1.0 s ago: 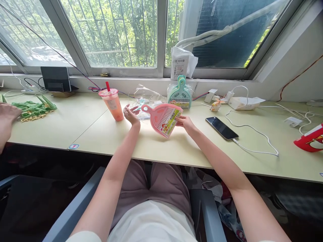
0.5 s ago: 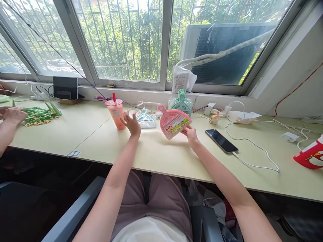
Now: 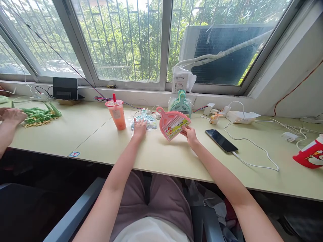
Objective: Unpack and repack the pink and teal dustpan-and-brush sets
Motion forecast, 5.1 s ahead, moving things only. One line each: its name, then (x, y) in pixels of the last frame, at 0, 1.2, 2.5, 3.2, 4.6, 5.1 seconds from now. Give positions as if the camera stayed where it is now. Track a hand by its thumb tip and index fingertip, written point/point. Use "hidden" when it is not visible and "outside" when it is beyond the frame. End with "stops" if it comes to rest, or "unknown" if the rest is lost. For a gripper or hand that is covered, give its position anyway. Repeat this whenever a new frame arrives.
pink dustpan: (172, 122) (171, 129) (169, 134) (166, 130) (164, 141) (159, 131)
pink hand brush: (172, 122) (168, 132) (171, 136) (186, 134) (189, 139) (183, 141)
colorful paper label: (178, 128) hidden (201, 136) stops
clear plastic bag: (143, 122) (137, 127) stops
left hand: (146, 127)/(148, 123) (162, 124)/(163, 123) (165, 126)/(168, 126) (156, 124)/(160, 124) (159, 131)/(158, 132) (153, 121)/(152, 124)
right hand: (180, 125)/(180, 126) (197, 124)/(197, 119) (177, 129)/(173, 129) (187, 122)/(185, 132) (191, 133)/(191, 133) (185, 133)/(185, 133)

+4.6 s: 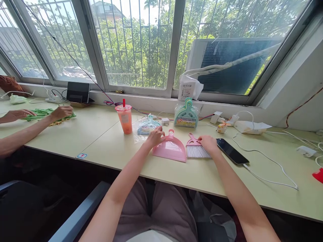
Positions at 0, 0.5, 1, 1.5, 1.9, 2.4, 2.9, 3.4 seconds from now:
pink dustpan: (171, 148) (166, 136) (168, 132) (165, 132) (169, 144) (177, 151) stops
pink hand brush: (196, 147) (190, 149) (187, 141) (188, 140) (178, 143) (177, 151) stops
left hand: (166, 137)/(164, 138) (160, 126)/(159, 129) (157, 125)/(159, 125) (158, 123)/(158, 124) (174, 134)/(175, 134) (177, 140)/(179, 140) (178, 140)/(178, 143) (179, 140)/(180, 141)
right hand: (199, 141)/(198, 141) (192, 140)/(192, 140) (191, 133)/(190, 132) (191, 131)/(192, 131) (184, 134)/(184, 134) (177, 138)/(176, 137) stops

